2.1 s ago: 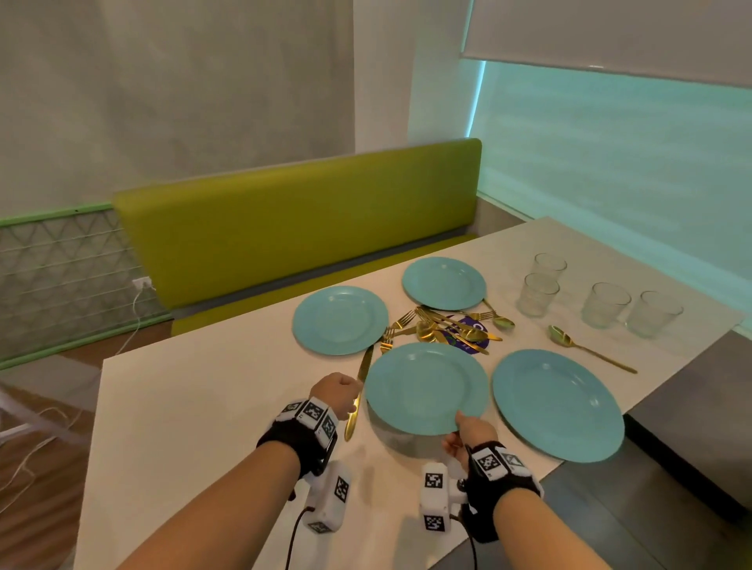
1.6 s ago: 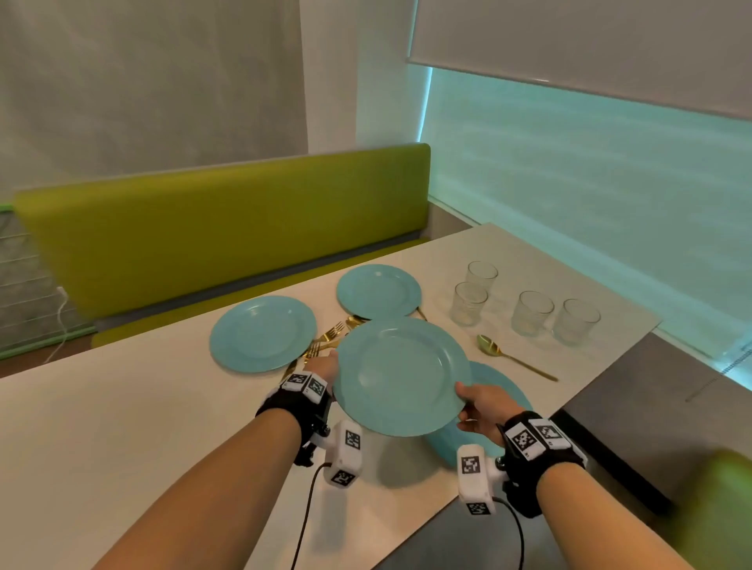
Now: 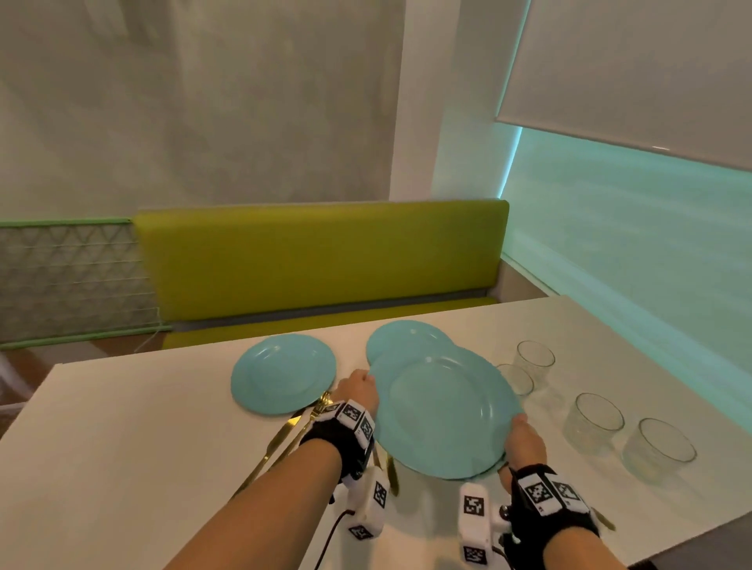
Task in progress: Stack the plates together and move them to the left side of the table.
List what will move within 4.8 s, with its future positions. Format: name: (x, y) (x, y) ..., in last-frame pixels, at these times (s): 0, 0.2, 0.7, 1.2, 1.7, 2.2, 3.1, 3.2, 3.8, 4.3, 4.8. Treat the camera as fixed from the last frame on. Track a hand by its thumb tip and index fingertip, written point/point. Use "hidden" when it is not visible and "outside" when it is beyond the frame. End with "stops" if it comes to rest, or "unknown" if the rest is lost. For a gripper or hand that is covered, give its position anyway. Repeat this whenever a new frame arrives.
turquoise plate: (445, 410) (408, 390) (355, 381) (347, 381) (339, 363) (354, 364) (358, 360) (357, 361) (363, 362) (344, 364) (256, 412)
turquoise plate: (283, 374) (283, 374) (283, 374) (277, 374) (268, 354) hidden hidden hidden hidden hidden hidden
turquoise plate: (407, 341) (407, 341) (407, 341) (407, 341) (407, 341) (407, 341) (407, 341) (407, 341) (425, 331) (383, 332) hidden
left hand: (363, 376)/(362, 378) (338, 367)/(339, 372) (259, 375)/(251, 384) (251, 379)/(248, 398) (231, 350)/(235, 362) (286, 351)/(286, 357) (303, 321)/(314, 342) (301, 323)/(312, 343) (302, 328)/(316, 344) (270, 323)/(289, 343) (171, 369)/(183, 383)
right hand: (511, 418)/(503, 431) (475, 385)/(463, 400) (408, 362)/(406, 376) (399, 354)/(394, 371) (387, 334)/(385, 351) (402, 331)/(397, 350) (445, 368)/(464, 374) (444, 370)/(465, 375) (452, 335)/(453, 352) (404, 337)/(403, 344) (292, 397)/(286, 397)

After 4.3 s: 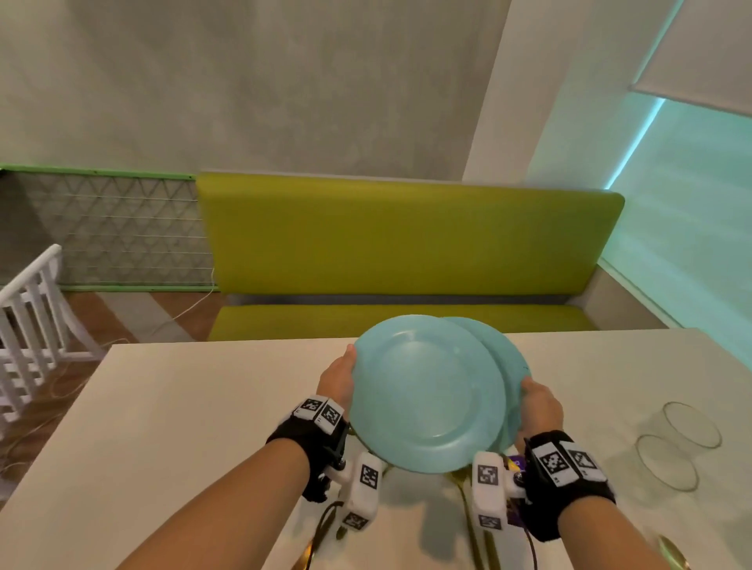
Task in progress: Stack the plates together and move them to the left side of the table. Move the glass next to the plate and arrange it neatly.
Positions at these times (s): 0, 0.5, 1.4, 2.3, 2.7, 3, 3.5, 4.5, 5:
turquoise plate: (428, 393) (321, 433) (220, 438) (207, 403) stops
clear drinking glass: (658, 469) (658, 469) (658, 469) (658, 469) (658, 469) (658, 469) (651, 471) (588, 423) (557, 401)
left hand: (354, 341)/(371, 365) (235, 381)/(245, 395) (153, 410)/(151, 424) (146, 388)/(122, 384) (297, 383)/(290, 372) (424, 404)/(424, 397) (519, 414)/(517, 410) (618, 458)/(574, 412) (585, 431)/(542, 394)
right hand: (521, 381)/(512, 385) (375, 441)/(365, 436) (251, 414)/(250, 435) (233, 415)/(274, 414) (377, 454)/(371, 459) (549, 505)/(540, 503) (633, 494)/(681, 485) (629, 447)/(635, 434) (640, 435)/(698, 450)

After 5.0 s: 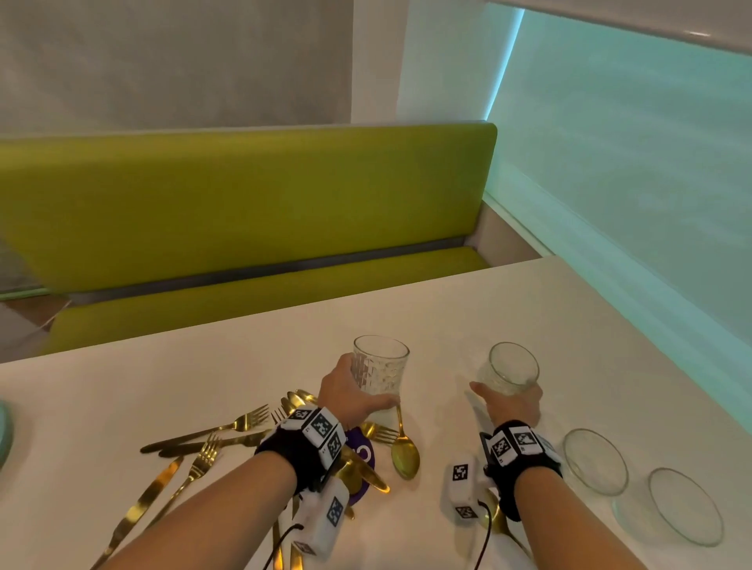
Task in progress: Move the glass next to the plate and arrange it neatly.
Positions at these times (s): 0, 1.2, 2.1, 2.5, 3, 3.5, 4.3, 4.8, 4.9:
clear drinking glass: (378, 367) (50, 505) outside outside outside outside stops
clear drinking glass: (511, 371) (184, 499) outside outside outside stops
left hand: (397, 397)/(365, 361) (71, 560)/(57, 507) outside outside outside outside (309, 481)/(311, 453) (542, 491)/(510, 438) (559, 494)/(519, 434)
right hand: (472, 382)/(528, 384) (140, 544)/(223, 477) outside outside outside outside (430, 533)/(447, 519) (650, 555)/(673, 550) (653, 558)/(684, 552)

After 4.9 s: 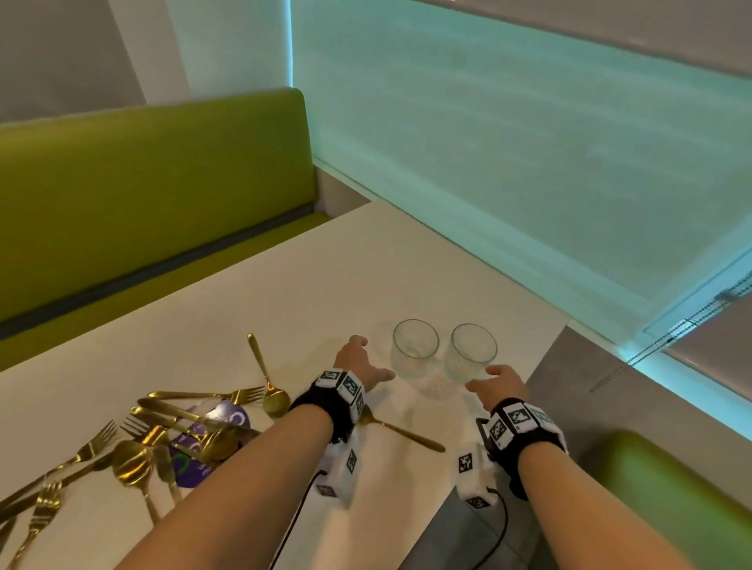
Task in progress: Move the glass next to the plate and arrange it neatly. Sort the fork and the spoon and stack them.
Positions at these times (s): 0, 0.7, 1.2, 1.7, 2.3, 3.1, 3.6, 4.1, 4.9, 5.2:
clear drinking glass: (414, 348) (408, 342) (348, 348) outside outside outside outside outside stops
clear drinking glass: (470, 351) (470, 350) (437, 345) (175, 520) outside outside outside outside stops
left hand: (395, 371)/(363, 343) (419, 367)/(394, 332) (366, 375)/(335, 336) outside outside outside outside unknown
right hand: (466, 385)/(485, 373) (441, 369)/(484, 348) (410, 364)/(446, 344) outside/(196, 508) outside outside outside outside (114, 477)/(116, 467) (116, 481)/(113, 474)

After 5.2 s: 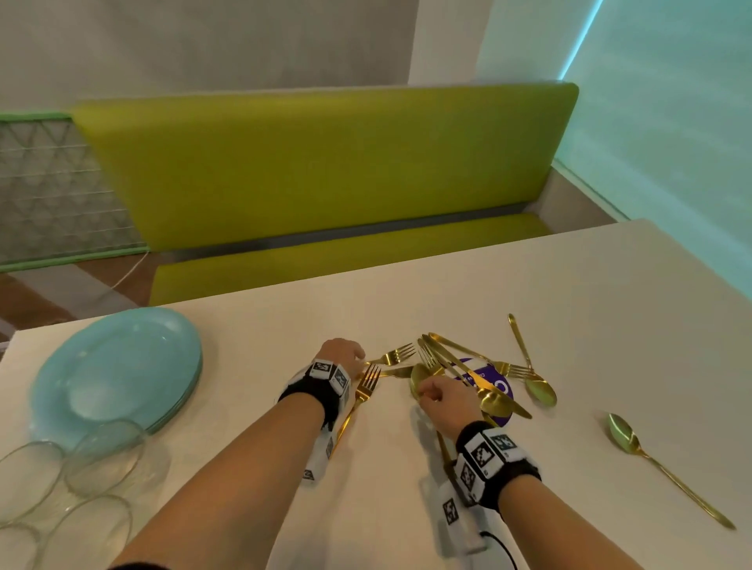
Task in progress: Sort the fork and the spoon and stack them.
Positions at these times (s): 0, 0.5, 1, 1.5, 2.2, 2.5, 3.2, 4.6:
gold fork: (378, 360) (349, 327) (331, 333) (354, 360) (372, 369) (357, 361) (351, 357) (357, 347)
gold fork: (355, 407) (355, 407) (360, 420) (385, 364) (375, 371) (359, 361) (353, 357) (358, 347)
gold fork: (447, 378) (447, 378) (447, 378) (447, 378) (447, 378) (447, 378) (453, 379) (360, 347)
left hand: (361, 358)/(361, 351) (338, 336)/(339, 331) (326, 342)/(327, 336) (363, 354)/(368, 354) (380, 361)/(388, 369) (358, 357)/(369, 360) (361, 354)/(368, 363) (356, 344)/(370, 348)
right hand: (424, 394)/(416, 387) (364, 415)/(373, 417) (357, 412)/(368, 420) (381, 356)/(384, 369) (376, 370)/(373, 377) (451, 367)/(448, 368) (456, 379)/(460, 385) (486, 346)/(482, 339)

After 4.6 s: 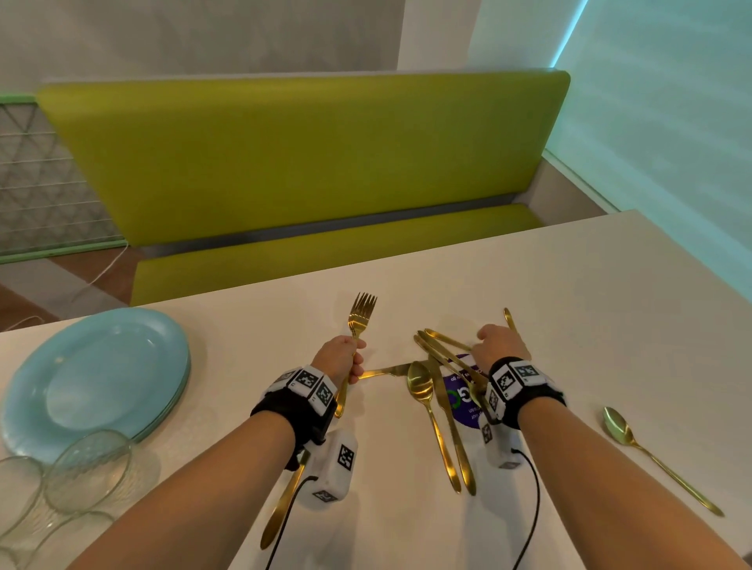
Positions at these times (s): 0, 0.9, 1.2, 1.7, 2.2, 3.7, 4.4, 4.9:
gold fork: (353, 347) (338, 342) (343, 360) (340, 470) (350, 490) (363, 399) (383, 384) (392, 388)
gold fork: (354, 347) (339, 342) (345, 360) (340, 470) (350, 490) (365, 399) (384, 384) (392, 388)
gold fork: (356, 347) (339, 346) (334, 384) outside outside (363, 426) (390, 404) (407, 404)
gold fork: (461, 346) (452, 334) (371, 404) (323, 516) (331, 546) (366, 413) (388, 394) (401, 396)
gold spoon: (434, 420) (434, 420) (434, 420) (434, 420) (434, 420) (429, 413) (399, 386) (400, 389)
left hand: (351, 344)/(366, 347) (344, 342)/(350, 340) (345, 384)/(356, 366) (353, 479)/(362, 466) (374, 485)/(382, 473) (374, 407)/(378, 406) (395, 380)/(401, 385) (405, 380)/(411, 388)
right hand: (483, 343)/(479, 335) (461, 326)/(456, 323) (392, 367)/(386, 362) (363, 447)/(360, 439) (373, 465)/(368, 458) (431, 416)/(438, 412) (396, 377)/(398, 390) (394, 386)/(397, 393)

